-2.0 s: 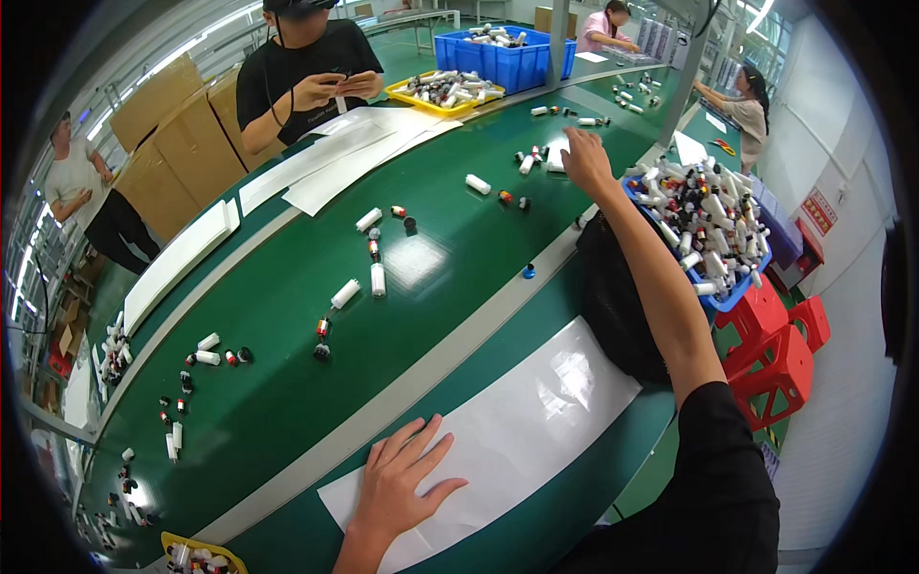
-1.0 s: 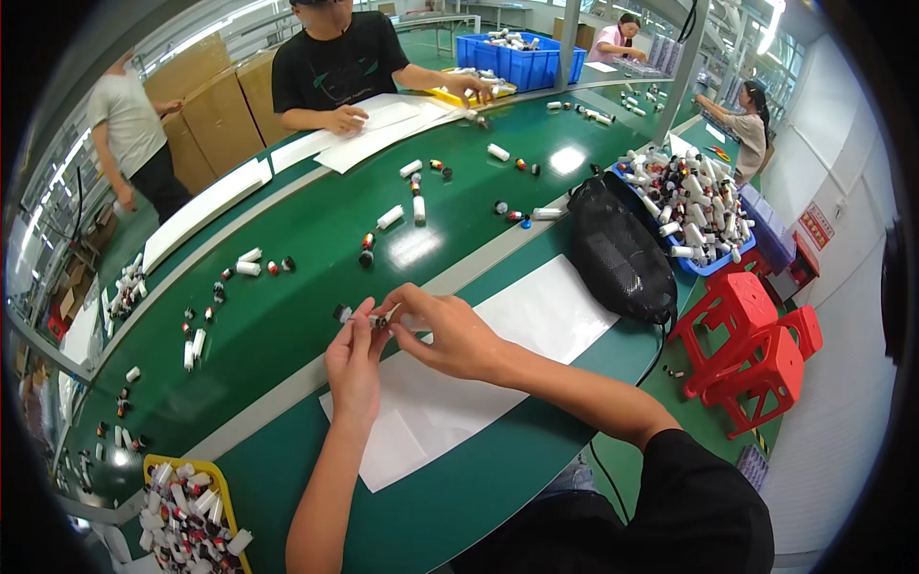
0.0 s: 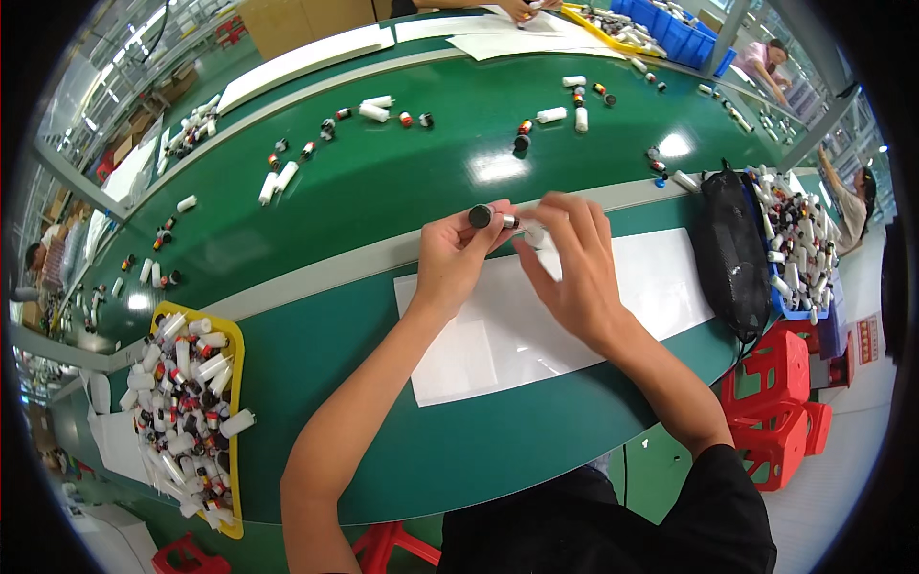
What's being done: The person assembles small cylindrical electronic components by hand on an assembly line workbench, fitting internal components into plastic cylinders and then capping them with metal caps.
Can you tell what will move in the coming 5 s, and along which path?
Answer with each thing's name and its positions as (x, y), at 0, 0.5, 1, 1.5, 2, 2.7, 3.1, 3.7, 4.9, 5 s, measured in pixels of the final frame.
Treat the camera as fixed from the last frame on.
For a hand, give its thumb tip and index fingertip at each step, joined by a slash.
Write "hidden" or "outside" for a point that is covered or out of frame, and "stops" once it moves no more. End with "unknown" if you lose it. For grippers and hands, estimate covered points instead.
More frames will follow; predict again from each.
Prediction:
white cylinder component with black cap: (510, 222) (501, 226) (470, 234) (451, 245) (466, 248) (468, 238) (582, 124) (720, 105) stops
white cylinder component with yellow band and black cap: (661, 168) (661, 168) (661, 168) (661, 168) (661, 168) (661, 168) (661, 168) (647, 136) (412, 244) (412, 244)
small white sticker: hidden hidden (470, 289) (468, 257) (491, 253) hidden hidden hidden hidden hidden
left hand: (500, 213)/(508, 205) (498, 217)/(506, 205) (468, 222)/(481, 211) (468, 235)/(483, 231) (477, 234)/(491, 234) (467, 257)/(470, 228) (469, 300)/(477, 269) (454, 298)/(465, 280) (402, 243)/(408, 226) (395, 242)/(405, 230)
right hand: (526, 250)/(522, 230) (477, 335)/(482, 328) (483, 296)/(487, 300) (490, 257)/(490, 244) (508, 253)/(510, 247) (475, 255)/(483, 249) (591, 151)/(588, 141) (646, 119)/(648, 115) (417, 263)/(425, 256) (413, 264)/(422, 257)

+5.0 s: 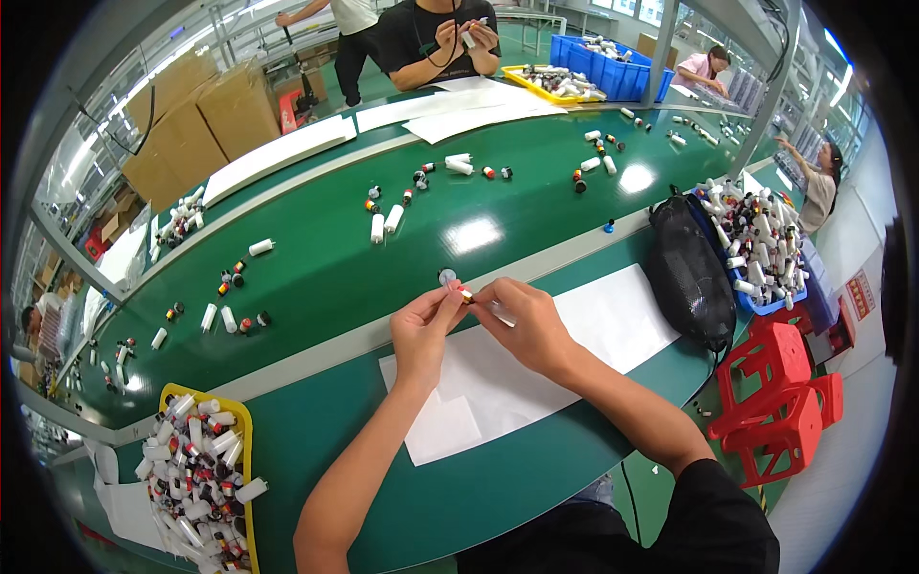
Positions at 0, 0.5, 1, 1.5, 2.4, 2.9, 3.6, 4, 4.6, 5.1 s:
white cylinder component with yellow band and black cap: (467, 294) (464, 296) (459, 299) (472, 314) (486, 282) (447, 325) (511, 289) (490, 274) (605, 227) (691, 105)
small white sticker: hidden hidden hidden hidden hidden hidden (560, 260) (496, 276) hidden hidden
left hand: (456, 293)/(458, 283) (452, 294)/(455, 292) (449, 295)/(448, 297) (457, 298)/(458, 304) (470, 274)/(472, 274) (441, 314)/(439, 315) (496, 279)/(492, 287) (482, 271)/(481, 277) (604, 245)/(591, 233) (637, 204)/(627, 180)
right hand: (477, 308)/(484, 301) (477, 305)/(487, 300) (471, 311)/(482, 306) (512, 325)/(514, 313) (507, 405)/(507, 393) (450, 408)/(455, 400) (570, 256)/(571, 253) (509, 264)/(509, 260) (623, 218)/(617, 225) (690, 112)/(688, 108)

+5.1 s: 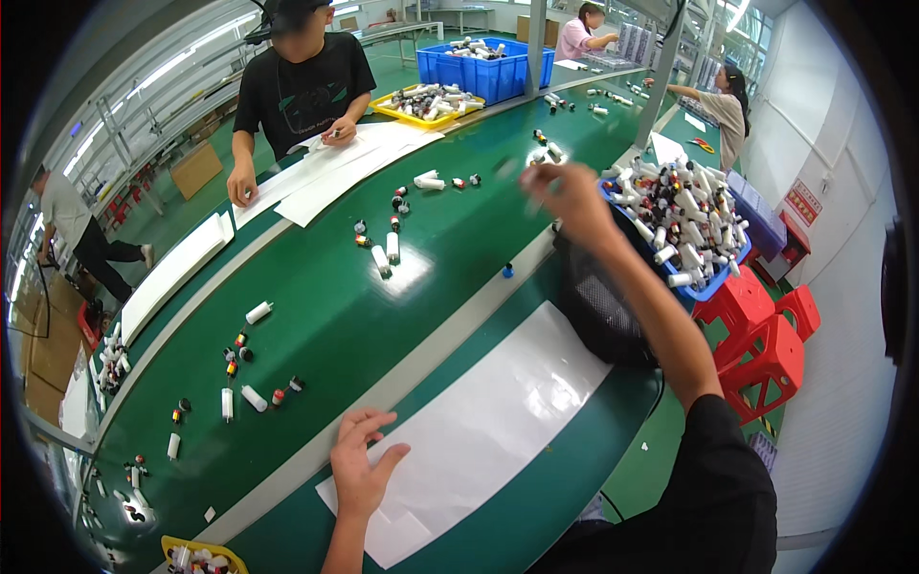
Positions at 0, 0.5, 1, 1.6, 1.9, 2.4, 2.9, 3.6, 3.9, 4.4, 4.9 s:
white cylinder component with red band and black cap: (537, 156) (523, 152) (318, 494) outside (273, 567) (281, 569) (289, 566) (289, 567) (284, 572) (273, 573) outside
small white sticker: hidden hidden hidden hidden hidden hidden hidden outside (313, 556) (304, 562) (299, 560)
left hand: (410, 448)/(393, 419) (366, 435)/(358, 411) (329, 542)/(314, 516) (282, 535)/(290, 510) (293, 533)/(288, 505) (300, 535)/(301, 518) (300, 532)/(304, 519) (297, 533)/(303, 521) (293, 539)/(299, 529) (294, 554)/(293, 534) (289, 554)/(286, 536)
right hand: (530, 194)/(529, 182) (522, 163)/(526, 156) (336, 423)/(348, 409) (319, 570)/(304, 524) (320, 550)/(312, 528) (315, 546)/(317, 541) outside outside (310, 550)/(308, 545) (292, 552)/(290, 547) (287, 554)/(297, 543)

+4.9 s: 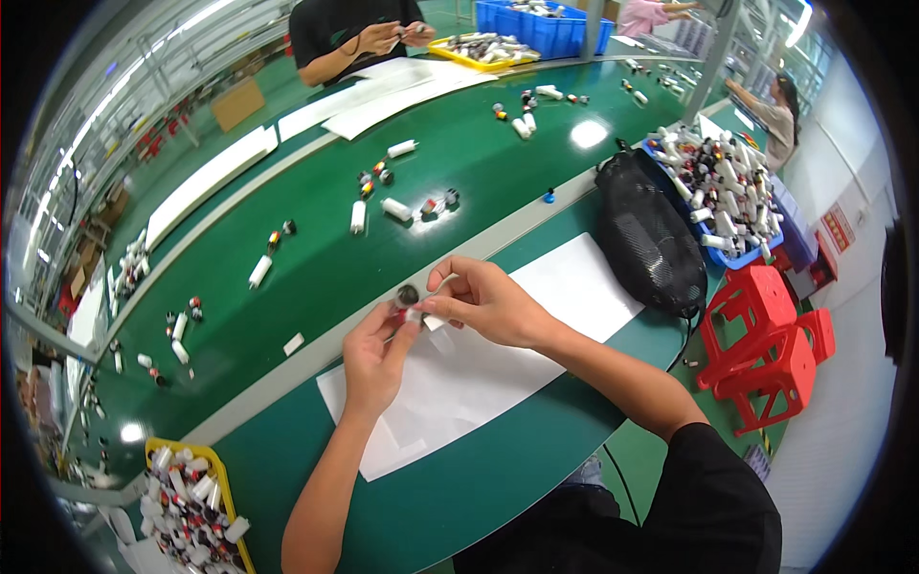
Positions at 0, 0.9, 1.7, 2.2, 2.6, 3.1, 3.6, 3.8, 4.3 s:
white cylinder component with red band and black cap: (414, 314) (540, 112) (599, 144) stops
white cylinder component with red-yellow core and black cap: (428, 208) hidden (378, 274) (376, 314) (383, 326) (395, 337) (416, 342) (395, 362) (519, 190)
white cylinder component with black cap: (366, 191) (366, 191) (366, 191) (366, 191) (366, 191) (366, 191) (366, 191) (366, 191) (437, 168)
small white sticker: (435, 320) (439, 353) (466, 326) (412, 318) (414, 327) (414, 328) hidden hidden hidden
left hand: (414, 322)/(414, 300) (470, 158)/(452, 134) (360, 259)/(373, 242) (382, 303)/(387, 278) (376, 299)/(390, 284) (402, 301)/(417, 294) (438, 345)/(442, 311) (420, 352)/(421, 311) (445, 377)/(448, 340)
right hand: (426, 303)/(437, 295) (435, 349)/(438, 345) (431, 295)/(437, 280) (418, 332)/(425, 312) (422, 341)/(423, 314) (424, 323)/(404, 289) (437, 327)/(431, 290) (421, 341)/(404, 353) (433, 199)/(442, 170)

